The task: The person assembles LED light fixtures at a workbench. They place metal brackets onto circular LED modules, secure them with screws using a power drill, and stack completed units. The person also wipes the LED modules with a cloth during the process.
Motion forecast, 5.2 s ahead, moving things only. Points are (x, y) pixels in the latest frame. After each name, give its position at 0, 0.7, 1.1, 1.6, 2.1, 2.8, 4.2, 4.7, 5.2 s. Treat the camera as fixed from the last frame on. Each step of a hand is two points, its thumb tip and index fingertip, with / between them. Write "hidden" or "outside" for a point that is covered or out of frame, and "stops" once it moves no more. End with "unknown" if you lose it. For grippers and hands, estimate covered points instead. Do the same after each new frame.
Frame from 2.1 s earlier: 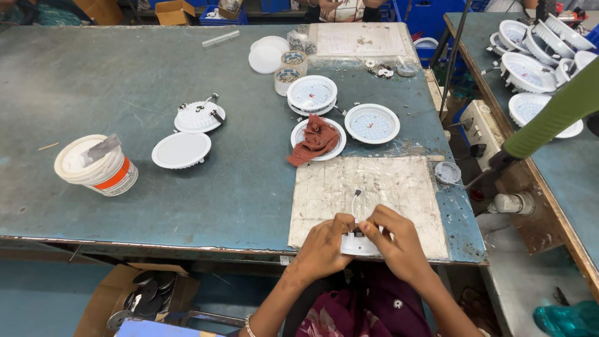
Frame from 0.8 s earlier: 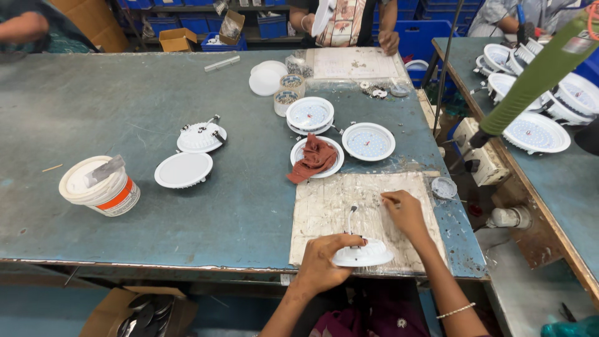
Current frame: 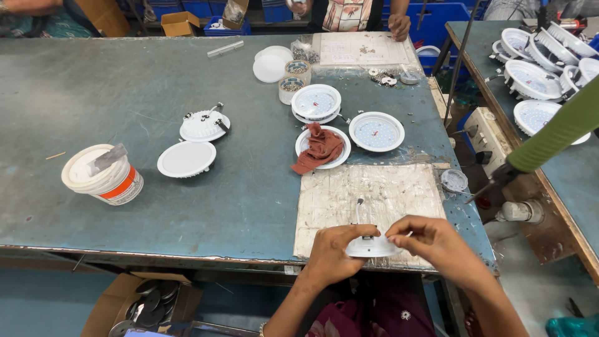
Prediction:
round white LED fixture: (370, 246) (377, 242) (385, 240) (387, 243) (387, 245) (383, 242) (360, 256) (366, 228) (374, 232)
green electric screwdriver: (560, 129) (560, 129) (560, 129) (578, 99) (546, 220) (522, 213) (550, 145) (533, 174) (492, 158)
left hand: (368, 251)/(376, 232) (383, 248)/(394, 225) (382, 245)/(396, 224) (382, 248)/(400, 230) (381, 250)/(399, 230) (382, 245)/(394, 228) (358, 272)/(372, 257) (379, 267)/(355, 207) (383, 259)/(359, 211)
right hand: (396, 239)/(390, 237) (390, 245)/(385, 240) (450, 187)/(448, 176) outside/(577, 99) outside/(562, 185) outside/(533, 165) outside/(542, 137) (580, 188)/(510, 166) (518, 180)/(456, 167)

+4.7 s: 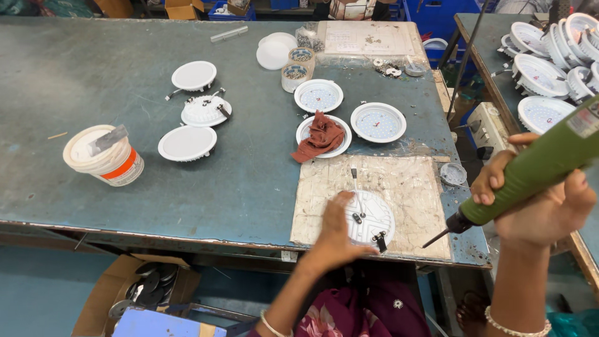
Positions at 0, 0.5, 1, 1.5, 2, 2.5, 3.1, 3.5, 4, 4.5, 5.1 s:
round white LED fixture: (364, 219) (372, 223) stops
green electric screwdriver: (535, 167) (488, 148) (445, 151) (437, 152) (443, 145) (424, 144) (429, 143) (442, 136) (449, 140) (441, 147) (457, 143)
small black cable clamp: (358, 219) (358, 219) (368, 225) (368, 223) (367, 223) (369, 222) (369, 224) (369, 223) (369, 223) (369, 224) (354, 216)
left hand: (375, 258)/(354, 197) (380, 250)/(358, 202) (375, 236)/(373, 226) (375, 236)/(373, 227) (377, 234)/(374, 225) (377, 236)/(374, 227) (377, 236)/(373, 227) (377, 233)/(373, 224) (376, 233)/(373, 224) (377, 234)/(372, 225) (358, 221)/(358, 217)
right hand: (583, 181)/(512, 159) (520, 172)/(458, 159) (480, 173)/(438, 153) (467, 182)/(434, 160) (479, 172)/(436, 152) (449, 171)/(422, 152) (398, 158)/(413, 160) (410, 146)/(424, 144) (417, 150)/(428, 153) (411, 156)/(422, 157) (489, 162)/(442, 148)

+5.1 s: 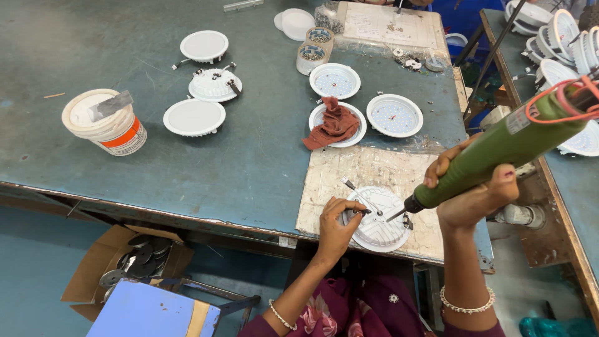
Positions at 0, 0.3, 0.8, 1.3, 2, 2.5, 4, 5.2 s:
green electric screwdriver: (501, 150) (480, 157) (482, 162) (481, 150) (469, 152) (501, 143) (587, 98) outside
small black cable clamp: (366, 212) (366, 210) (368, 211) (369, 210) (369, 210) (371, 209) (386, 230) (424, 233)
left hand: (361, 214)/(362, 210) (363, 214)/(363, 209) (365, 214)/(362, 210) (365, 212)/(364, 205) (366, 213)/(364, 208) (366, 211)/(365, 205) (385, 229)/(387, 228) (422, 235)/(421, 231)
right hand: (516, 171)/(463, 150) (495, 174)/(450, 152) (490, 185)/(446, 163) (496, 168)/(449, 149) (477, 171)/(437, 153) (527, 166)/(471, 147) (390, 236)/(389, 230) outside/(593, 139)

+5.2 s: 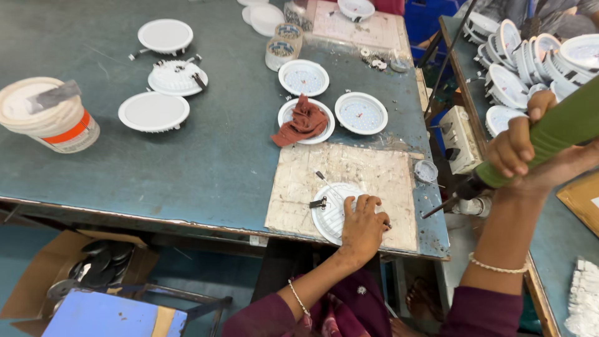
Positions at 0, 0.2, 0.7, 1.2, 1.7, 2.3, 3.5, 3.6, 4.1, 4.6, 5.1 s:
green electric screwdriver: (552, 131) (523, 149) (501, 173) (487, 176) (485, 175) (488, 147) stops
small black cable clamp: (388, 227) (388, 227) (388, 231) (388, 231) (388, 228) (396, 225) (371, 214) (369, 214) (357, 206) stops
left hand: (387, 228)/(386, 225) (384, 229)/(384, 227) (385, 231)/(384, 229) (385, 233)/(383, 229) (386, 230)/(384, 228) (392, 221)/(391, 223) (347, 232)/(348, 229) (352, 238)/(351, 235) (345, 253)/(348, 225) (342, 219)/(349, 217) (351, 214)/(344, 213)
right hand: outside/(530, 137) (567, 173)/(485, 166) (538, 203)/(470, 185) (520, 207)/(463, 188) (522, 208)/(466, 187) (489, 201)/(506, 192) (374, 220)/(376, 214) (373, 220)/(374, 214) (363, 212)/(365, 207) stops

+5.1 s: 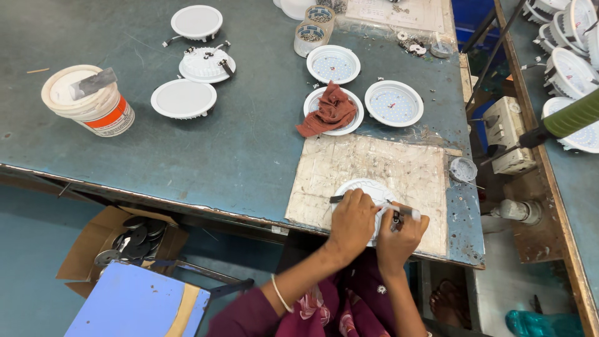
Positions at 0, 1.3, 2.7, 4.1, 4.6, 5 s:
green electric screwdriver: (571, 118) (571, 118) (564, 135) (490, 150) (484, 147) (480, 147)
small black cable clamp: (388, 201) (369, 210) (374, 212) stops
left hand: (377, 211)/(369, 208) (367, 235)/(369, 225) (371, 217)/(373, 212) stops
right hand: (388, 209)/(393, 208) (380, 218)/(376, 209) outside/(596, 107) (527, 181)/(458, 159) (514, 174)/(449, 157) (518, 174)/(452, 152)

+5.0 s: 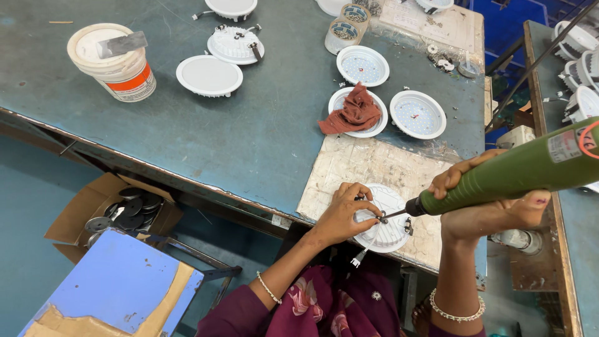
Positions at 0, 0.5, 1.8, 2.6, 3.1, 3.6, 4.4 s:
left hand: (375, 225)/(378, 218) (375, 226)/(378, 218) (367, 197)/(370, 193) stops
right hand: (547, 204)/(476, 172) (535, 209)/(470, 173) (464, 163)/(467, 179) (449, 164)/(503, 160) (445, 171)/(474, 176) (457, 168)/(499, 172) (457, 172)/(484, 173)

